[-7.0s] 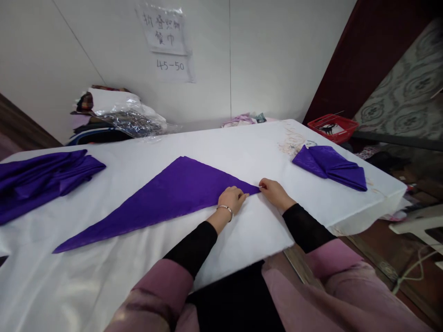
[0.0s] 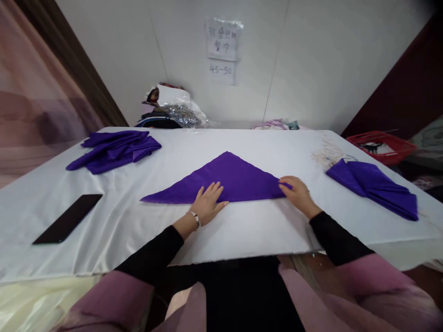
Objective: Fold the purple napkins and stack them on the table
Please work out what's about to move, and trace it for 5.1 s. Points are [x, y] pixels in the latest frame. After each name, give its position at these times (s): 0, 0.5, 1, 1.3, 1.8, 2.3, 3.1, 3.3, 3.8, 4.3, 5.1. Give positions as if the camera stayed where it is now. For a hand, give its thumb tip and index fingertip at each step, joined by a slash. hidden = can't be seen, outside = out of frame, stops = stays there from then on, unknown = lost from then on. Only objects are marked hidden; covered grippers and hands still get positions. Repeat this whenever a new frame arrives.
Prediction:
left hand: [226, 201]/[224, 188] [240, 195]/[234, 186] [222, 197]/[217, 187] [217, 193]/[215, 183] [234, 195]/[233, 182] [236, 191]/[233, 183] [236, 190]/[232, 182] [259, 184]/[254, 175] [269, 187]/[262, 177] unknown
right hand: [281, 185]/[278, 184] [245, 196]/[246, 197] [273, 194]/[275, 196] [276, 191]/[276, 191] [234, 184]/[228, 172] [236, 184]/[239, 171] [283, 184]/[282, 174] [282, 184]/[282, 174] [283, 184]/[283, 174] [285, 186]/[283, 176] [287, 187]/[284, 180]

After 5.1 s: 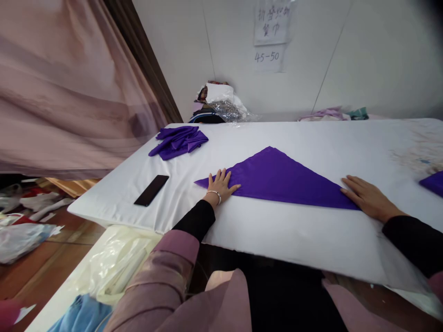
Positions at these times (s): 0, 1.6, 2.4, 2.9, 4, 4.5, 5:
purple napkin folded into a triangle: [273, 180] [273, 180] [273, 180] [273, 180] [259, 177] stops
right hand: [345, 192]/[340, 182] [344, 192]/[338, 184] [340, 190]/[336, 180] [338, 189]/[334, 179] [278, 149]/[279, 152] [273, 146]/[273, 149] [256, 155]/[259, 147]

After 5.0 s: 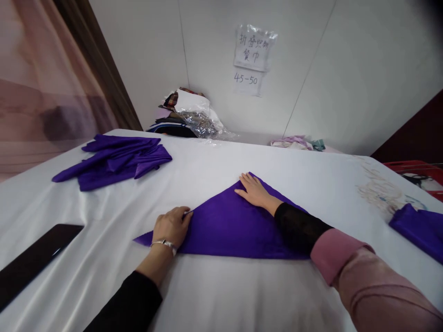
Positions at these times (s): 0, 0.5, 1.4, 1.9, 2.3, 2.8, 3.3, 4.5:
purple napkin folded into a triangle: [239, 224] [257, 226] stops
left hand: [191, 212]/[190, 212] [255, 248]/[245, 219] [199, 244]/[186, 220] [161, 223]/[146, 213] [231, 238]/[216, 213] [183, 210]/[168, 195] [244, 215]/[234, 196] [244, 212]/[233, 194]

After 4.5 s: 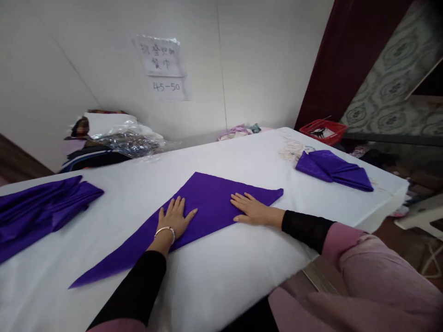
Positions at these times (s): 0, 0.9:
right hand: [234, 222]/[229, 202] [284, 189]/[282, 190]

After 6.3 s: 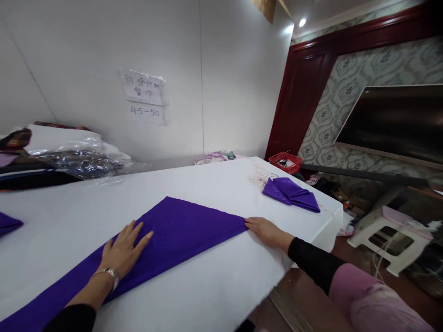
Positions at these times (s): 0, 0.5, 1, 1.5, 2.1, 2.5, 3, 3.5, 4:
purple napkin folded into a triangle: [166, 237] [160, 241] [165, 231] [161, 236] [174, 243] [181, 242] [170, 246] [159, 247] [139, 267]
left hand: [147, 234]/[146, 224] [189, 264]/[198, 245] [206, 243]/[214, 232] [218, 237]/[223, 234] [222, 256]/[227, 250] [210, 273]/[215, 261] [165, 299]/[171, 274] [202, 265]/[194, 238] [169, 244]/[170, 243]
right hand: [252, 229]/[243, 225] [251, 227]/[243, 224] [248, 223]/[243, 222] [246, 227]/[238, 222] [257, 241]/[249, 245] [263, 245]/[258, 255] [252, 215]/[246, 220] [210, 206]/[207, 214] [161, 233]/[152, 249]

